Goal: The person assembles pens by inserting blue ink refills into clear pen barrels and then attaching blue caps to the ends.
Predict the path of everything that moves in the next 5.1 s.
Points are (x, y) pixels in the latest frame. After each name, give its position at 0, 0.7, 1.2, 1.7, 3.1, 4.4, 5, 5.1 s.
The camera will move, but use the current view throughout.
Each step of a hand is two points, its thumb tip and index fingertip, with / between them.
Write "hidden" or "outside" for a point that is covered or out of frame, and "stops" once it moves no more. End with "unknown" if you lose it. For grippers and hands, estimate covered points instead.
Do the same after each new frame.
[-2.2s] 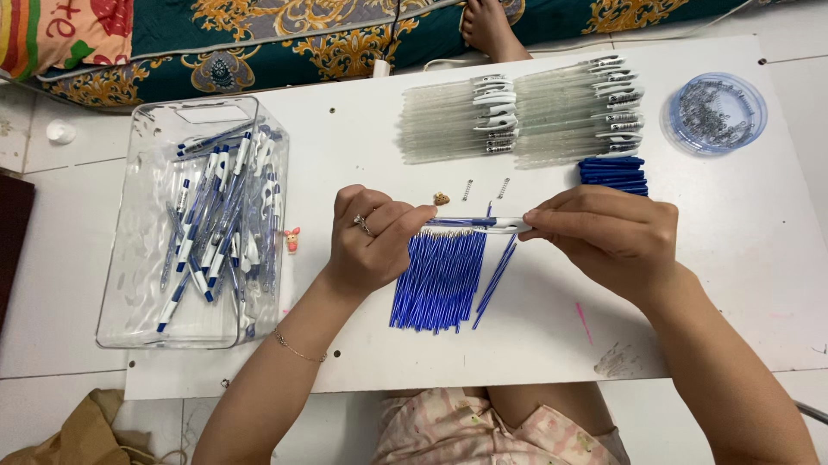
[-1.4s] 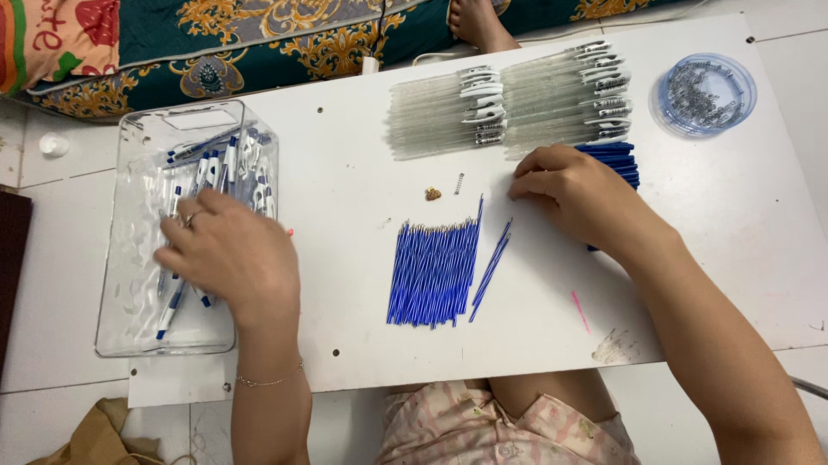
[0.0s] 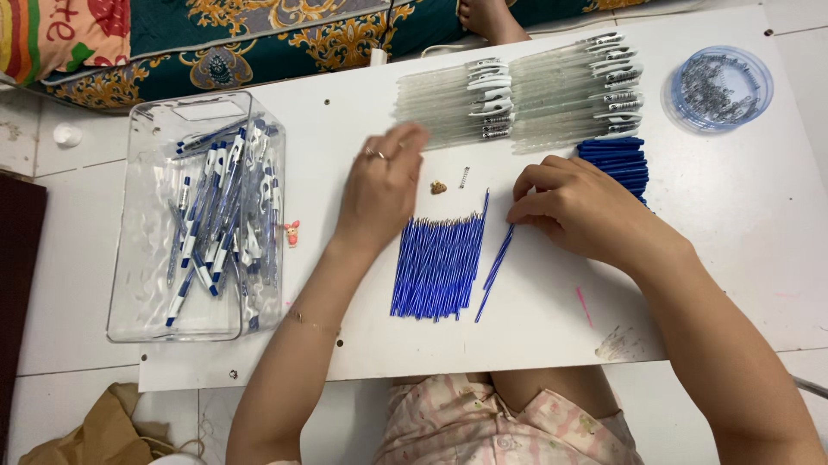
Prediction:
clear pen barrel with white clip: (455, 143) (453, 142) (482, 169) (497, 181) (480, 166) (478, 170) (487, 184) (489, 182)
blue ink refill: (499, 256) (492, 251) (655, 102) (638, 112) hidden hidden hidden hidden
blue pen cap: hidden hidden hidden hidden (567, 274) (556, 168) (545, 185) (546, 181)
small metal spring: (510, 225) (537, 186) (562, 151) hidden hidden hidden hidden hidden
left hand: (414, 154)/(427, 137) (432, 121)/(426, 121) (460, 185)/(460, 184) (471, 193)/(472, 193) (449, 183)/(470, 169) (422, 157)/(451, 163) (432, 165)/(461, 177) (445, 163)/(459, 174)
right hand: (520, 219)/(516, 221) (503, 222)/(508, 223) (599, 132)/(591, 119) (578, 136)/(573, 130) (609, 269)/(614, 285) (590, 153)/(574, 162) (558, 178)/(542, 174) (549, 179)/(549, 166)

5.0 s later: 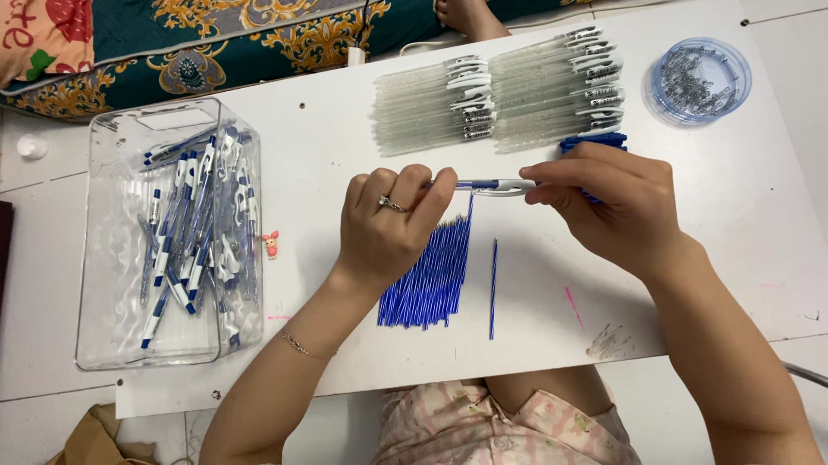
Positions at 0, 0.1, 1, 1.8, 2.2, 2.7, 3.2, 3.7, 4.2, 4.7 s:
clear pen barrel with white clip: hidden hidden (437, 148) (437, 148) (437, 148) (437, 154) (445, 152) (477, 170) (463, 162) (456, 167)
blue ink refill: (467, 238) (467, 238) (467, 238) (470, 225) (476, 238) (495, 259) (497, 221) (620, 112) (509, 135) hidden
small metal spring: hidden hidden (474, 174) (472, 184) (483, 196) hidden hidden hidden hidden hidden
left hand: (415, 169)/(445, 179) (428, 166)/(443, 176) (359, 174)/(353, 171) (465, 280)/(469, 254) (469, 263)/(472, 231) (403, 168)/(403, 158) (410, 169)/(410, 173) (428, 186)/(431, 189) (421, 193)/(436, 186) (428, 192)/(434, 185)
right hand: (543, 177)/(527, 174) (534, 179)/(533, 165) (499, 170)/(481, 173) (493, 177)/(477, 184) (498, 204)/(480, 213) (506, 219)/(502, 223) (513, 203)/(506, 206) (574, 135)/(579, 128) (628, 235)/(617, 251) (635, 238)/(630, 267)

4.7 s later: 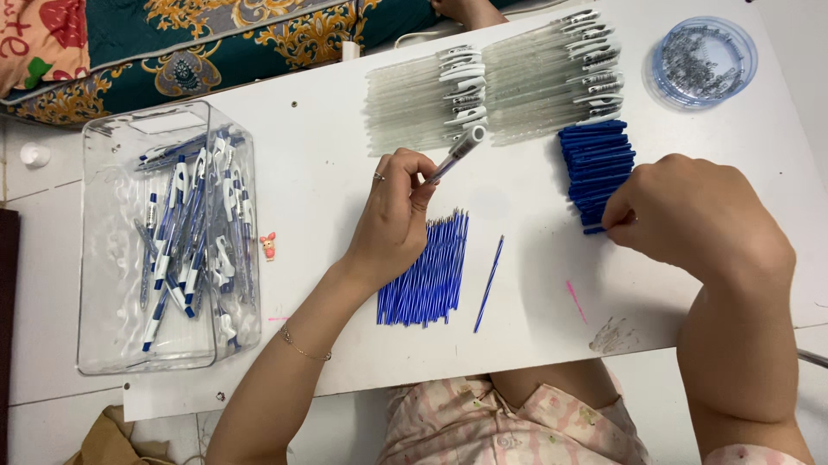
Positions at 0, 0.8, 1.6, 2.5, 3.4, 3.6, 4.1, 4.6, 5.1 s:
clear pen barrel with white clip: (452, 158) (443, 150) (450, 166) (457, 174) hidden hidden hidden hidden hidden
blue pen cap: (604, 229) (547, 156) (530, 159) (518, 170) hidden hidden hidden hidden hidden
bunch of small metal springs: hidden hidden hidden hidden hidden hidden (696, 56) (732, 0) (458, 173)
left hand: (424, 185)/(430, 177) (382, 176)/(407, 157) (372, 180)/(408, 164) (397, 168)/(417, 171) (342, 155)/(349, 143) (456, 222)/(476, 212) (496, 283)/(485, 272) (495, 284)/(485, 273) (498, 290)/(498, 270)
right hand: (637, 224)/(632, 254) (564, 176)/(561, 162) (589, 143)/(547, 158) (516, 177)/(521, 147) (619, 88)/(601, 78) (692, 54)/(696, 30) (694, 55)/(689, 51) (752, 6)/(745, 2) (473, 159)/(461, 161)

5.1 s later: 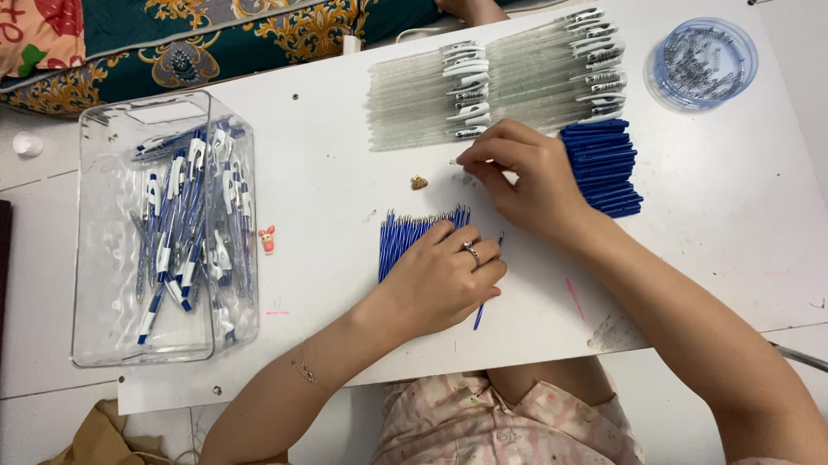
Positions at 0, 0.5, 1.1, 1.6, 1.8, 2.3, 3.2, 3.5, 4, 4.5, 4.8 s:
clear pen barrel with white clip: hidden hidden hidden hidden (431, 142) (431, 142) (456, 158) (456, 156) (437, 145) (446, 152) (448, 154)
blue ink refill: (486, 289) (486, 289) (486, 289) (490, 278) (490, 273) (488, 276) (581, 106) (537, 110) hidden hidden hidden
blue pen cap: hidden hidden hidden hidden hidden hidden hidden hidden hidden (585, 239) (547, 234)
blue pen cap: hidden hidden hidden hidden hidden hidden hidden hidden hidden (583, 232) (531, 222)
blue pen cap: hidden hidden hidden hidden hidden hidden hidden hidden hidden (588, 234) (534, 227)
left hand: (497, 289)/(497, 268) (471, 224)/(477, 197) (458, 216)/(453, 197) (502, 316)/(494, 280) (500, 316)/(490, 280) (412, 166)/(416, 154) (406, 171)/(419, 170) (416, 175)/(426, 176) (416, 174)/(423, 171) (420, 182)/(425, 175) (421, 184)/(426, 176)
right hand: (474, 157)/(462, 158) (513, 161)/(504, 157) (520, 208)/(511, 208) (517, 228)/(508, 225) (516, 240)/(506, 236) (497, 253)/(494, 256) (542, 127)/(548, 115) (530, 179)/(551, 125) (631, 223)/(632, 248) (610, 228)/(591, 243) (542, 225)/(533, 223)

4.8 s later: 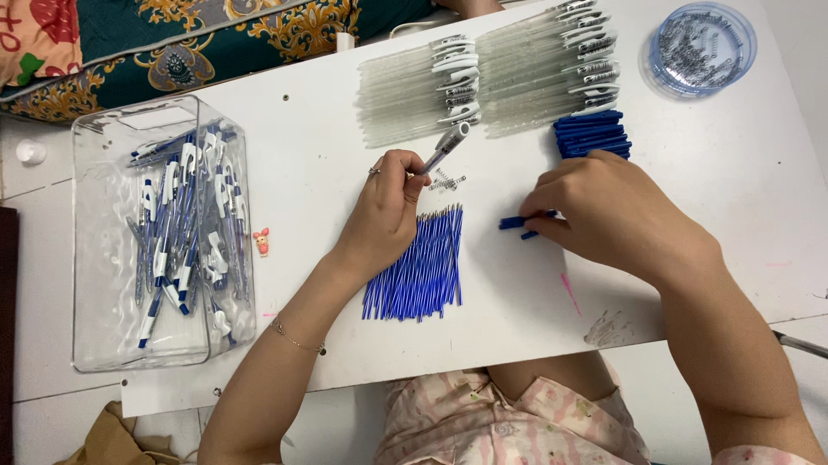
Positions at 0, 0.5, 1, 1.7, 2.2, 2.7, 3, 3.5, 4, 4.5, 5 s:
clear pen barrel with white clip: (440, 152) (442, 150) (446, 155) (438, 148) (449, 162) (459, 181) (461, 180) hidden hidden hidden hidden
blue pen cap: (542, 230) (545, 233) (530, 233) (531, 134) (524, 154) (522, 179) (525, 177) hidden hidden hidden hidden
blue pen cap: (524, 220) (505, 224) stops
blue pen cap: (524, 225) (518, 242) stops
left hand: (414, 183)/(419, 175) (413, 180)/(421, 168) (415, 178)/(429, 160) (393, 158)/(402, 155) (394, 154)/(409, 158) (393, 166)/(417, 172) (395, 166)/(419, 178) (163, 224)/(146, 205) (364, 166)/(376, 155) (431, 183)/(434, 181) (457, 235)/(444, 214)
right hand: (537, 221)/(528, 219) (567, 230)/(561, 240) (555, 240)/(543, 236) (570, 132)/(563, 128) (546, 147)/(538, 152) (520, 182)/(521, 164) (539, 162)/(527, 171) (514, 200)/(507, 200) (487, 185)/(488, 183) (480, 169)/(482, 170) (485, 184)/(477, 194)

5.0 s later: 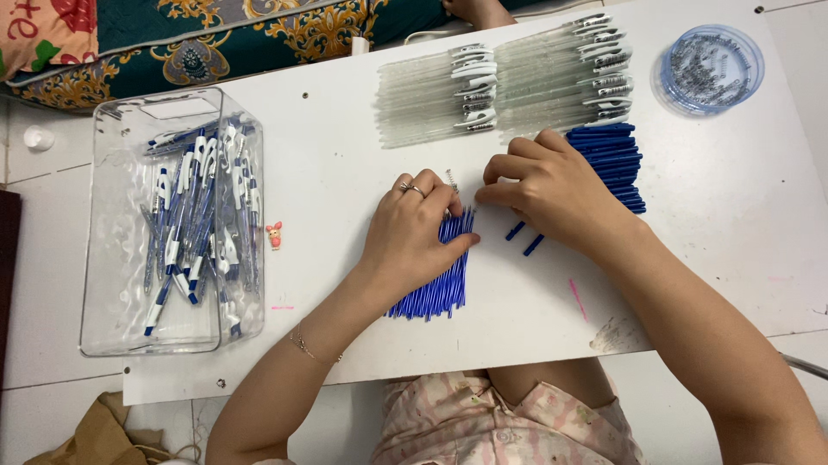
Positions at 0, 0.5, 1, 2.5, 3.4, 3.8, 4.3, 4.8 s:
clear pen barrel with white clip: hidden hidden (439, 137) (443, 154) (471, 160) (469, 155) (441, 132) (463, 141)
blue ink refill: (466, 261) (467, 269) (468, 268) (502, 205) (620, 114) (554, 114) hidden hidden
blue pen cap: (517, 229) (517, 229) (517, 229) (517, 229) (517, 229) (517, 229) (534, 229) (520, 229)
blue pen cap: (534, 244) (534, 244) (534, 244) (534, 244) (534, 244) (534, 244) (535, 237) (530, 169)
left hand: (467, 237)/(454, 215) (464, 241)/(456, 226) (471, 243)/(458, 230) (405, 164)/(409, 161) (407, 183)/(434, 176) (421, 182)/(434, 175) (427, 172)/(433, 164) (430, 167)/(441, 155)
right hand: (495, 189)/(488, 198) (503, 187)/(489, 201) (499, 196)/(487, 210) (502, 205)/(501, 205) (562, 135)/(597, 121) (525, 168)/(541, 117) (554, 223)/(537, 219) (540, 174)/(537, 169)

